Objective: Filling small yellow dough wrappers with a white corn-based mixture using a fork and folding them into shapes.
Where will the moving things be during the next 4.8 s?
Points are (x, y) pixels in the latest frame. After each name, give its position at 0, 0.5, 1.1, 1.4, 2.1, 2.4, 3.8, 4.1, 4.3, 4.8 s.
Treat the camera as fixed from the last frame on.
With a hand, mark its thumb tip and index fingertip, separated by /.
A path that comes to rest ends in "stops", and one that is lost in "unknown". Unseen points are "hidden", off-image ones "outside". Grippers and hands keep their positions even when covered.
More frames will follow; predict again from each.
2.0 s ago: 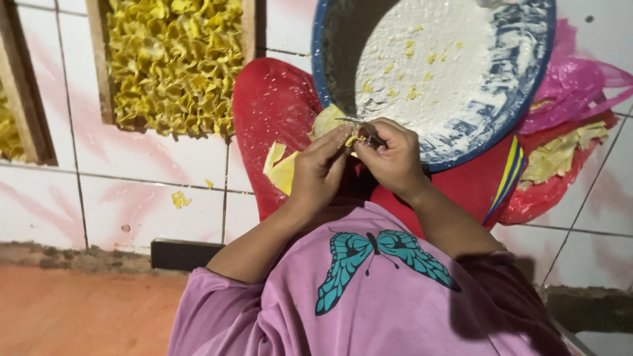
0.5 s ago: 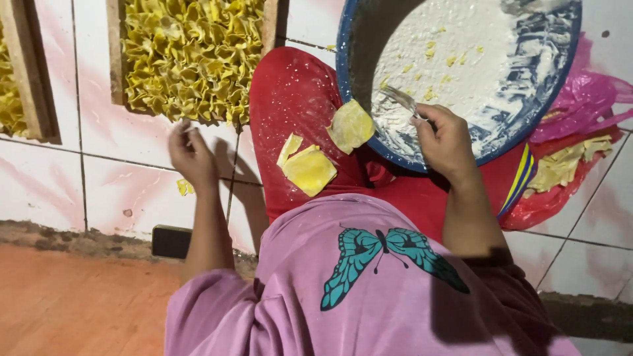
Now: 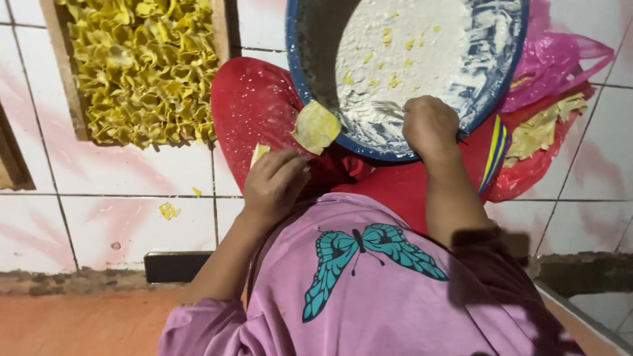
metal fork: (392, 110) (383, 102) (373, 93) (357, 91) (315, 106) (331, 138) (343, 136) (360, 116) (345, 124) (338, 127)
yellow dough wrapper: (316, 127) (320, 117) (292, 115) (289, 111) (277, 105) (318, 127) (323, 143) (336, 136) (328, 135) (321, 138)
left hand: (308, 167)/(307, 160) (337, 133)/(339, 133) (272, 117)/(275, 109) (270, 108)/(277, 120) (247, 107)/(262, 108) (295, 104)/(312, 139) (324, 142)/(324, 126) (327, 141)/(324, 128) (328, 140)/(322, 126) (325, 147)/(322, 128)
right hand: (410, 114)/(407, 116) (398, 109)/(396, 113) (390, 102)/(385, 104) (376, 108)/(370, 101) (357, 120)/(352, 113) (333, 130)/(333, 126) (337, 137)/(338, 124) (346, 127)/(348, 137) (331, 139)/(340, 138) (336, 136)/(328, 134)

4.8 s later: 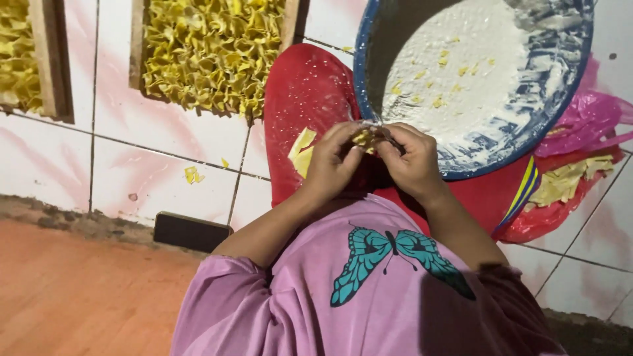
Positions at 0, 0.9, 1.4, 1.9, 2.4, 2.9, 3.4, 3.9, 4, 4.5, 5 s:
metal fork: (384, 132) (408, 117) (406, 115) (399, 114) (398, 115) (400, 112) (397, 118) (398, 130) (398, 131) (400, 126) (395, 126)
wooden tray of folded dumplings: (213, 51) (213, 51) (213, 51) (213, 51) (213, 51) outside (148, 15) (141, 7) (145, 4) (130, 2) (120, 6)
yellow dough wrapper: (365, 138) (228, 105) hidden hidden hidden hidden hidden hidden hidden hidden hidden
left hand: (364, 149)/(366, 129) (233, 113)/(230, 101) (235, 106)/(227, 100) (130, 72)/(114, 64) (128, 64)/(122, 59) (129, 82)/(126, 85) (98, 136)/(94, 133) (242, 99)/(235, 74) (255, 98)/(262, 77) (227, 93)/(231, 74) (214, 91)/(218, 73)
right hand: (379, 140)/(373, 136) (406, 133)/(404, 139) (403, 132)/(402, 136) (402, 133)/(401, 128) (402, 135)/(401, 126) (404, 132)/(401, 124) (405, 135)/(405, 127) (392, 156)/(404, 130) (393, 156)/(404, 127) stops

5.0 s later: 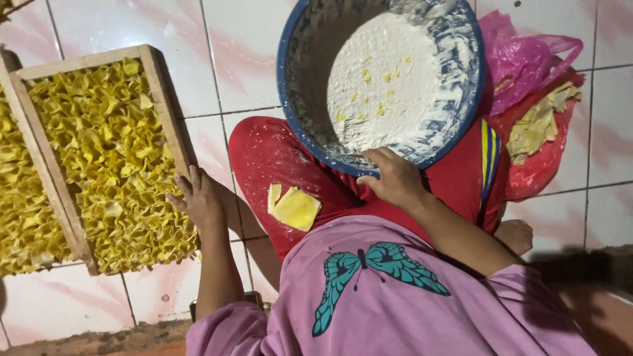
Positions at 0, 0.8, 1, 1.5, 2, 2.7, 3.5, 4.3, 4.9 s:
metal fork: (353, 159) (354, 156) (346, 164) (429, 167) (419, 159) (408, 150) (506, 255) (429, 75) (438, 34)
blue plastic basin of filling: (381, 75) (374, 79) (380, 76) (380, 76) (374, 71) (359, 64) (356, 36) (343, 32) (335, 50)
wooden tray of folded dumplings: (109, 163) (81, 154) stops
yellow dough wrapper with torn strip: (295, 208) (300, 214) (318, 201) (402, 169) (547, 143) hidden hidden hidden hidden
left hand: (204, 187)/(203, 172) (291, 218)/(283, 209) (310, 214)/(309, 201) (381, 178)/(386, 161) (303, 137)/(284, 110) (282, 107)/(254, 89) (291, 116)/(265, 87) (284, 114)/(256, 86) (249, 75)/(202, 67)
right hand: (361, 183)/(363, 155) (360, 169)/(361, 150) (345, 189)/(349, 165) (410, 169)/(414, 158) (525, 152)/(527, 149) (401, 156)/(395, 154) (456, 269)/(441, 256) (426, 91)/(439, 70) (431, 71)/(432, 35)

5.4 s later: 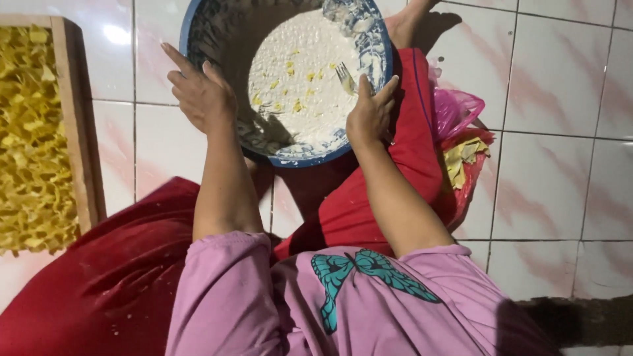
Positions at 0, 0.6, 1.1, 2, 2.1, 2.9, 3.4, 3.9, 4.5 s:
metal fork: (347, 81) (344, 83) (342, 84) (338, 74) (338, 73) (347, 81) (359, 83) (378, 89) (381, 106)
blue plastic basin of filling: (286, 67) (288, 67) (292, 67) (293, 72) (294, 74) (300, 75) (293, 76) (297, 79) (292, 89)
left hand: (205, 65)/(163, 47) (209, 73)/(169, 54) (215, 70)/(174, 50) (218, 88)/(183, 66) (220, 89)/(186, 67) (235, 109)/(204, 82) (225, 109)/(198, 85) (225, 111)/(200, 89) (224, 116)/(200, 93)
right hand: (365, 102)/(362, 74) (362, 105)/(357, 79) (354, 94)/(358, 81) (359, 105)/(359, 87) (361, 104)/(358, 88) (371, 98)/(373, 87) (360, 119)/(373, 101) (389, 112)/(384, 98) (382, 120)/(380, 107)

